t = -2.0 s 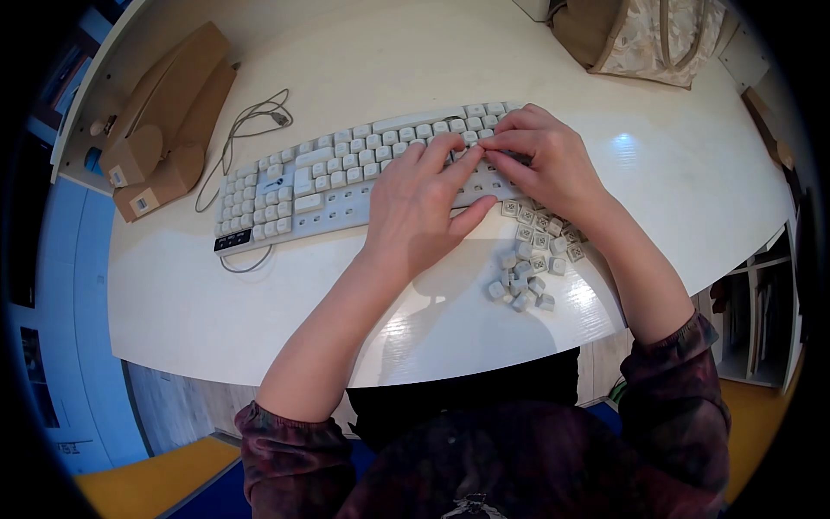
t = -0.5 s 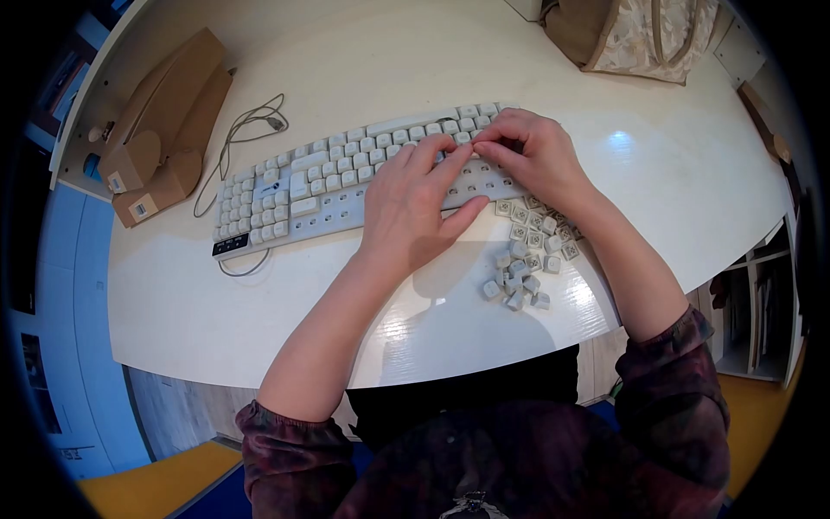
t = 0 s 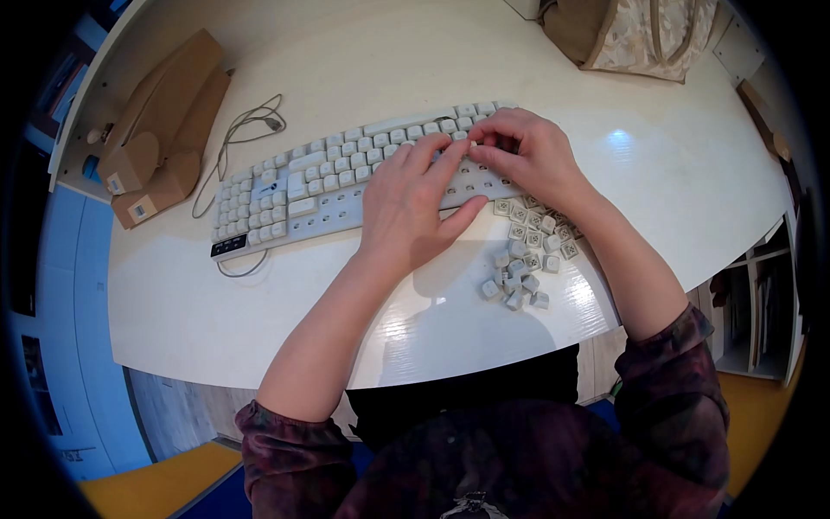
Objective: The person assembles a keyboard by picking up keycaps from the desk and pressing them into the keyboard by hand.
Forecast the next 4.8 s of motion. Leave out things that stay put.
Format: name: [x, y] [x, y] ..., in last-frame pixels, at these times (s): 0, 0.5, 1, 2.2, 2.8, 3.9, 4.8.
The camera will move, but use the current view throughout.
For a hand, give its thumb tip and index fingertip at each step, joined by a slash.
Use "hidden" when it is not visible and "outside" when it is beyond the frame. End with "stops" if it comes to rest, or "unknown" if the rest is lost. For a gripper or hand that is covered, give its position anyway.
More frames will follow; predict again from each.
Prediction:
white keycap: [501, 206] [501, 206] [501, 206] [498, 211] [464, 164] [456, 163] [480, 148]
left hand: [472, 200]/[464, 144] [471, 201]/[462, 146] [472, 199]/[462, 151] [488, 225]/[494, 206] [449, 168]/[451, 160] [442, 159]/[452, 160] [465, 202]/[463, 149]
right hand: [475, 153]/[476, 140] [473, 153]/[474, 141] [472, 155]/[476, 147] [491, 115]/[476, 121] [485, 127]/[472, 120] [460, 176]/[457, 148] [488, 155]/[483, 139]

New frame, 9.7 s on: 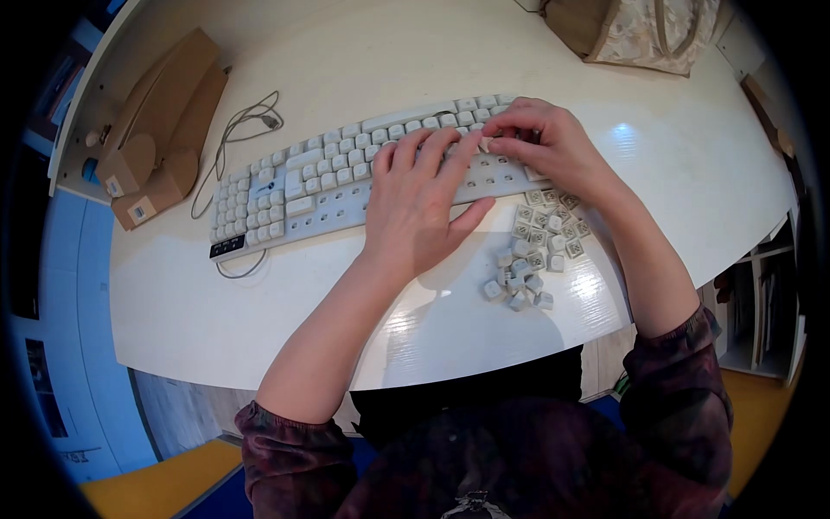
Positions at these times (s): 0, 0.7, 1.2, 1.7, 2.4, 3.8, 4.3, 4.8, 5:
left hand: [481, 201]/[473, 136] [479, 201]/[471, 141] [478, 202]/[470, 142] [478, 201]/[472, 141] [475, 202]/[468, 142] [479, 201]/[474, 144] [484, 181]/[473, 147] stops
right hand: [493, 145]/[490, 133] [493, 148]/[496, 132] [490, 149]/[494, 133] [489, 147]/[493, 135] [487, 146]/[489, 137] [505, 105]/[498, 89] [494, 150]/[491, 135] [491, 148]/[486, 136] [492, 129]/[487, 125]

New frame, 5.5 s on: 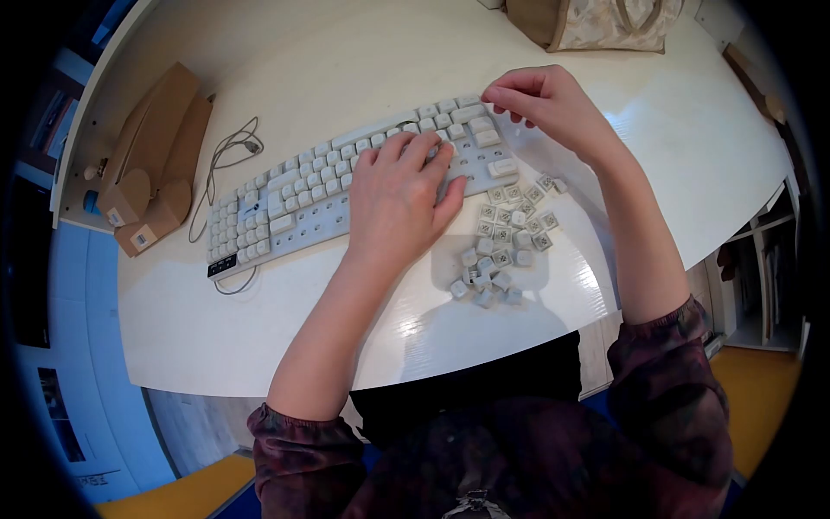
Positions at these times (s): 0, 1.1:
left hand: [454, 182]/[446, 153] [476, 227]/[478, 216]
right hand: [487, 96]/[484, 103] [492, 119]/[496, 118]

